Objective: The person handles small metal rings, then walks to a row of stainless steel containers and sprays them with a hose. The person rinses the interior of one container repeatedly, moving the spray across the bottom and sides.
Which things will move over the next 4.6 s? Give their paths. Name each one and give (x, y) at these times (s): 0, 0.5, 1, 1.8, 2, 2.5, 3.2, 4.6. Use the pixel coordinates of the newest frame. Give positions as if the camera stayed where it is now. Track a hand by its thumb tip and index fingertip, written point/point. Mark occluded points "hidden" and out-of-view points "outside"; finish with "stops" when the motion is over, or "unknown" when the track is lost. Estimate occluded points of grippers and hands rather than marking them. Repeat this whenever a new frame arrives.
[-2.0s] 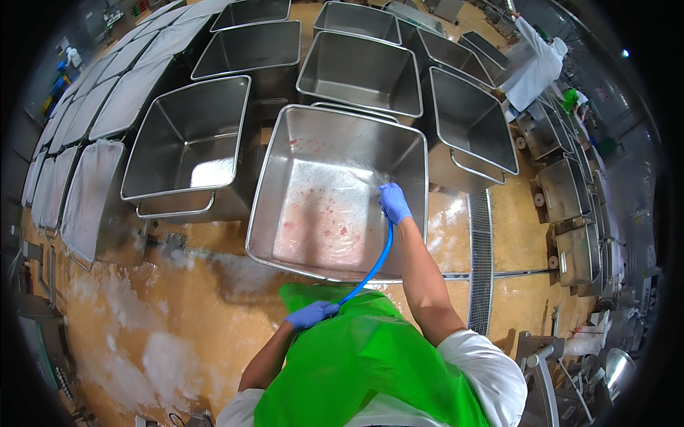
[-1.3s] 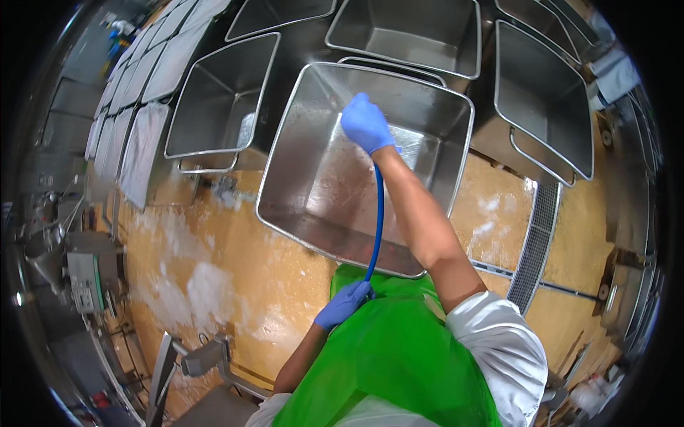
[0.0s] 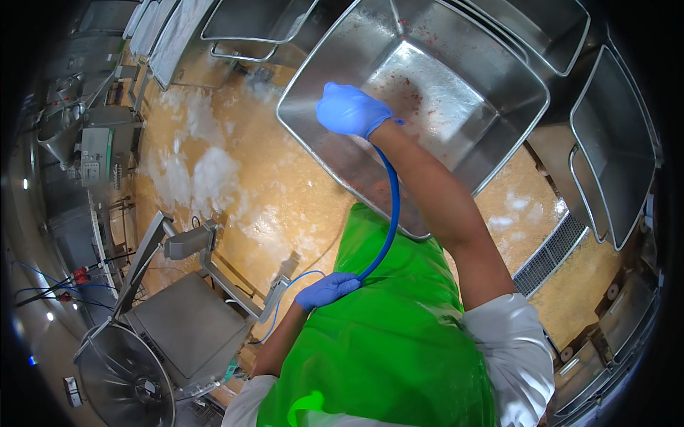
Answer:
blue water hose: (395, 211) (364, 234) (350, 269) (393, 297) (392, 285) (385, 249) (376, 252) (391, 247)
left hand: (359, 285)/(360, 287) (325, 197)/(338, 203) (328, 159)/(327, 167) (366, 184)/(367, 198) (354, 176)/(353, 190) (369, 194)/(359, 212) (386, 219)/(385, 214) (382, 181)/(387, 185)
right hand: (329, 110)/(331, 111) (324, 161)/(330, 158) (354, 201)/(362, 197) (410, 239)/(409, 236) (416, 230)/(415, 231) (433, 218)/(432, 222) (417, 228)/(419, 230) (392, 192)/(393, 196)

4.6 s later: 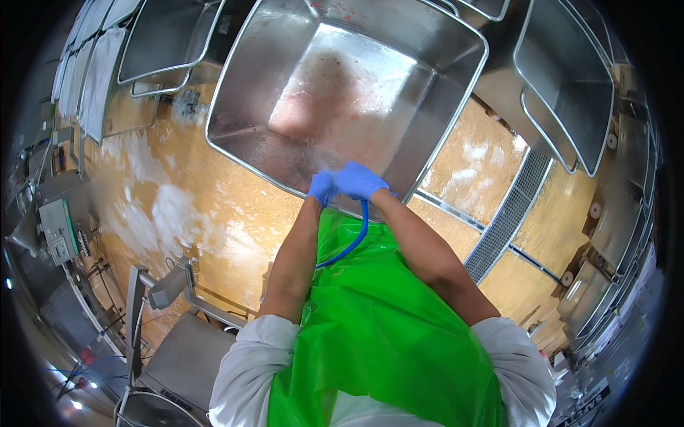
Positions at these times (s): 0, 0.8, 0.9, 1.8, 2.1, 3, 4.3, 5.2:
blue water hose: (359, 238) (376, 206) (376, 202) (369, 199) (368, 200) (364, 197) (368, 226) (347, 214)
left hand: (333, 171)/(339, 175) (362, 235)/(363, 235) (362, 233)/(363, 233) (361, 227)/(357, 233) (361, 228)/(357, 233) (359, 228)/(358, 232) (309, 199)/(322, 200) (343, 243)/(344, 255)
right hand: (345, 183)/(347, 187) (366, 172)/(370, 174) (369, 169)/(373, 170) (358, 163)/(362, 168) (355, 167)/(358, 170) (347, 162)/(350, 163) (329, 198)/(334, 195) (316, 176)/(319, 175)

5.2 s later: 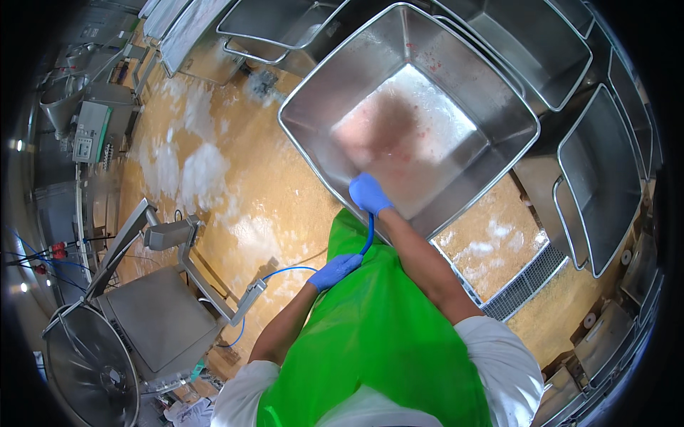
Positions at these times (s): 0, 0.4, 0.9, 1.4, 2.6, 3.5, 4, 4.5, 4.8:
blue water hose: (371, 234) (375, 228) (371, 224) (376, 228) (386, 230) (382, 216) (387, 220) stops
left hand: (359, 257)/(354, 270) (368, 254)/(361, 264) (365, 253)/(359, 259) (368, 260)/(360, 260) (373, 249)/(363, 262) (372, 231)/(361, 252) (377, 246)/(376, 245) (378, 240)/(368, 257) (376, 238)/(366, 256)
right hand: (355, 191)/(359, 192) (351, 174)/(354, 177) (344, 165)/(348, 168) (354, 180)/(357, 183) (379, 193)/(379, 196) (387, 181)/(386, 182) stops

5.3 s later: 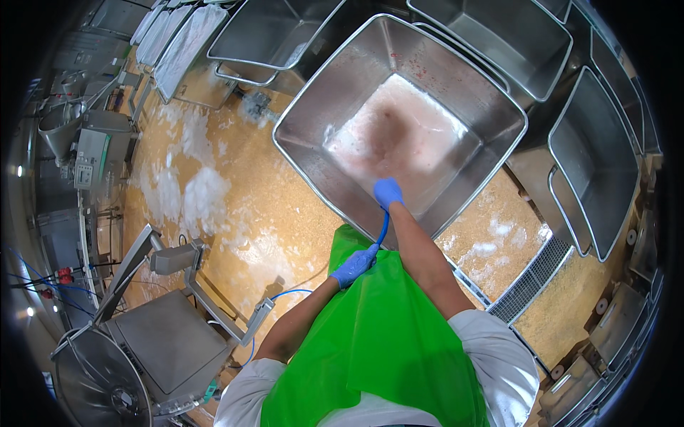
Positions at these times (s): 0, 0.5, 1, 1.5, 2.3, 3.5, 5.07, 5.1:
blue water hose: (385, 227) (383, 228) (387, 231) (387, 230) (386, 230) (389, 238) (374, 250) (376, 248)
left hand: (375, 247)/(367, 265) (375, 248)/(367, 266) (376, 249)/(368, 268) (376, 250)/(367, 267) (375, 248)/(367, 268) (379, 253)/(372, 268) (340, 249)/(333, 257) (339, 247)/(332, 255)
right hand: (378, 187)/(379, 191) (378, 178)/(380, 182) (386, 190)/(383, 195) (387, 190)/(384, 193) (387, 191)/(389, 192) (389, 199)/(392, 198) (407, 227)/(406, 232) (409, 227)/(409, 232)

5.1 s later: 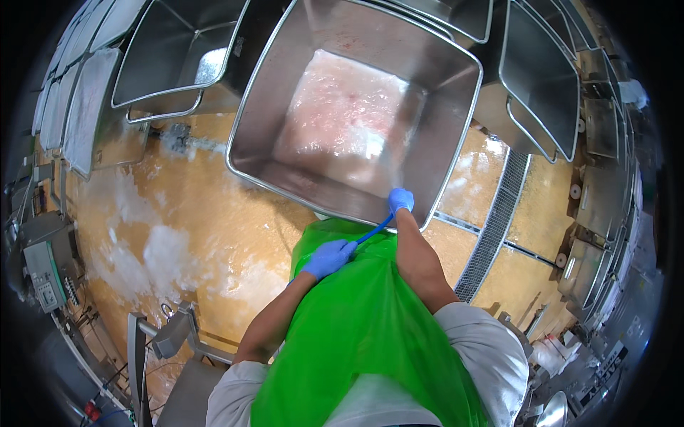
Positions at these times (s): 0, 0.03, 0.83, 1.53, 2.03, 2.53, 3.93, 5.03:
blue water hose: (376, 230) (377, 228) (375, 220) (362, 208) (356, 211) (356, 207) (353, 205) (362, 147)
left hand: (354, 246)/(346, 256) (353, 245)/(345, 255) (354, 235)/(345, 242) (349, 235)/(342, 245) (344, 240)/(337, 249) (342, 238)/(335, 247) (344, 235)/(339, 244) (358, 182)/(365, 179)
right hand: (391, 194)/(391, 199) (393, 193)/(394, 198) (387, 183)/(382, 187) (358, 168)/(358, 173) (352, 169)/(352, 175) (353, 162)/(353, 164) (348, 165)/(349, 169) (364, 144)/(364, 138)

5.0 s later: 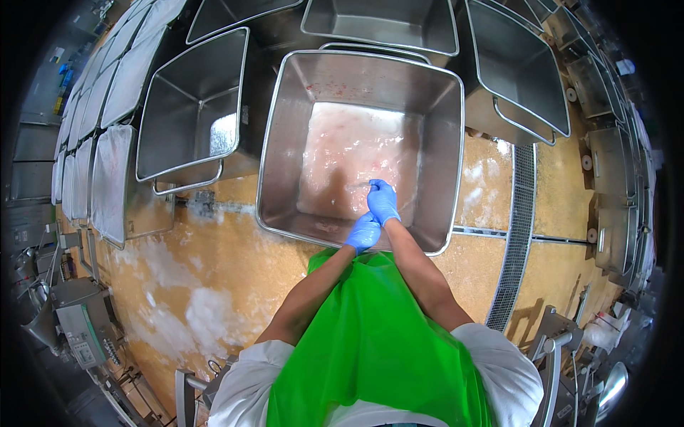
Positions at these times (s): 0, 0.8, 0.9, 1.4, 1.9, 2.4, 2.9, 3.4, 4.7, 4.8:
blue water hose: (373, 190) (379, 203) (379, 199) (375, 203) (371, 211) (383, 226) (386, 233) (387, 235) (381, 237) (381, 237)
left hand: (377, 222)/(383, 218) (373, 212)/(378, 210) (376, 212)/(378, 212) (377, 213)/(378, 212) (379, 215)/(383, 216) (357, 245)/(358, 246) (359, 249)/(360, 253) (360, 252)/(360, 255) (355, 253)/(354, 258) (354, 253)/(354, 257)
right hand: (374, 187)/(372, 181) (379, 184)/(374, 187) (381, 184)/(379, 180) (376, 192)/(376, 191) (371, 183)/(372, 184) (417, 167)/(423, 165) (424, 174)/(429, 172) (429, 180)/(433, 178) (410, 180)/(412, 182) (410, 179)/(411, 182)

